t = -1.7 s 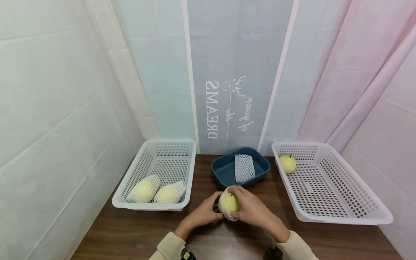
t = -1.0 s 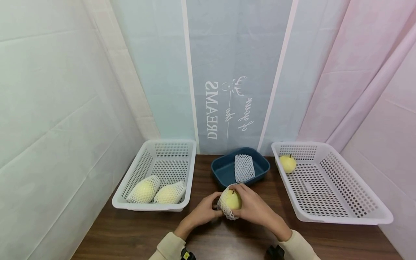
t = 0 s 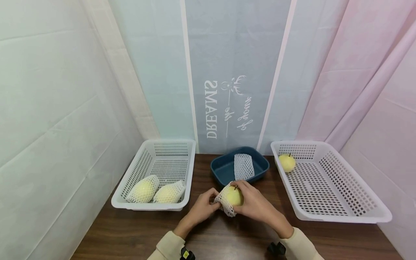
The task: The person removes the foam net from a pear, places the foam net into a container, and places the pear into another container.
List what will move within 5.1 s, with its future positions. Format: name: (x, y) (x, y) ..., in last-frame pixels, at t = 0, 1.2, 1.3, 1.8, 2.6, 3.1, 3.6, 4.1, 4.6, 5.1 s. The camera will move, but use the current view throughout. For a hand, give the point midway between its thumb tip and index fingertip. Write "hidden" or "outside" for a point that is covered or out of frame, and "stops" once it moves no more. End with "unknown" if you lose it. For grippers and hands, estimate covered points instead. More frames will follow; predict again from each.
yellow pear: (232, 197) (236, 192) (236, 191) (239, 186) (243, 180) (246, 175) (250, 172) (255, 169) (259, 164) (261, 161)
white foam net: (225, 203) (225, 199) (225, 199) (225, 196) (225, 193) (224, 189) (223, 186) (222, 182) (223, 179) (223, 176)
left hand: (225, 204) (225, 198) (224, 198) (223, 196) (221, 194) (218, 192) (217, 190) (217, 189) (218, 186) (219, 182)
right hand: (234, 198) (238, 192) (238, 192) (242, 188) (245, 180) (248, 176) (253, 172) (258, 168) (262, 164) (264, 161)

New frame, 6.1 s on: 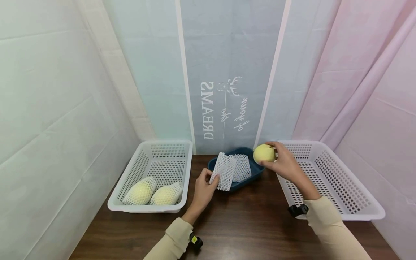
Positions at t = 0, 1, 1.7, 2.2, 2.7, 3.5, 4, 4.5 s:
yellow pear: (265, 155) (273, 152) (278, 149) (283, 147) (290, 146) (293, 145) (297, 146) (300, 148)
white foam net: (224, 171) (226, 168) (225, 167) (227, 165) (229, 164) stops
left hand: (220, 178) (223, 175) (222, 173) (225, 172) (226, 172) (227, 171) stops
right hand: (268, 154) (276, 150) (282, 147) (287, 146) (293, 145) (297, 144) (302, 144) (306, 147)

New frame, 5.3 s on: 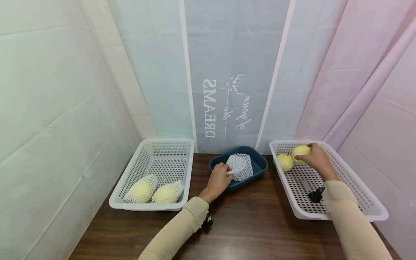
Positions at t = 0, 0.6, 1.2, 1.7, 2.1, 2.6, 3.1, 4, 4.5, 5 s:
yellow pear: (302, 153) (303, 157) (302, 161) (302, 164) stops
left hand: (235, 174) (238, 177) (239, 182) (238, 183) (238, 182) (237, 182) (237, 182) (236, 174) (235, 174) (228, 171)
right hand: (309, 152) (310, 155) (309, 160) (309, 163) (309, 164) (309, 165) (310, 162) (304, 153) (299, 151) (287, 153)

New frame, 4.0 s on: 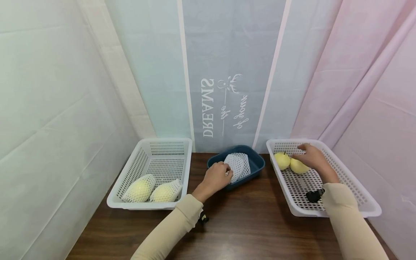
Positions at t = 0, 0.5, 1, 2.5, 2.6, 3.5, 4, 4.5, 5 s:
left hand: (234, 173) (232, 173) (226, 170) (202, 170) (200, 170) (186, 172) (183, 176) (181, 179) (181, 184)
right hand: (301, 152) (296, 150) (284, 151) (237, 161) (233, 162) (212, 169) (203, 172) (198, 174) (194, 177)

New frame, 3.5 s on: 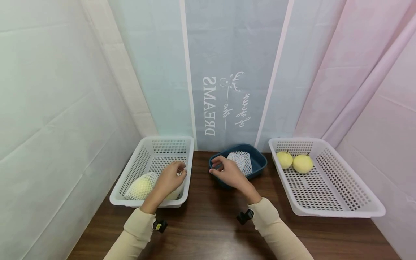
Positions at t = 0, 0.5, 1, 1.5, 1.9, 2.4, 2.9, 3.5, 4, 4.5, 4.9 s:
pear wrapped in white foam net: (172, 194) (172, 194) (172, 194) (172, 194) (172, 189) (173, 189) (173, 189) (173, 189) (174, 189) (175, 188) (174, 185)
left hand: (188, 170) (185, 174) (183, 177) (183, 183) (180, 189) (178, 192) (177, 192) (177, 192) (177, 193) (178, 192) (177, 189)
right hand: (214, 167) (205, 170) (199, 172) (196, 175) (192, 177) (191, 179) stops

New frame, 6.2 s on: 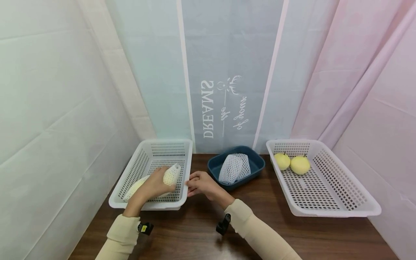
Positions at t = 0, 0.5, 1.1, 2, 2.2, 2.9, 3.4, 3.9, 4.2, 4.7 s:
pear wrapped in white foam net: (170, 177) (173, 174) (179, 171) (185, 167) (189, 165) (199, 163) (205, 164) (211, 166) (214, 168) (218, 171)
left hand: (174, 179) (177, 175) (185, 171) (193, 165) (196, 164) (207, 161) (211, 162) (216, 165) (218, 167) (223, 172)
right hand: (188, 183) (189, 181) (190, 179) (194, 176) (196, 174) (207, 169) (213, 169) (219, 170) (223, 171) (227, 175)

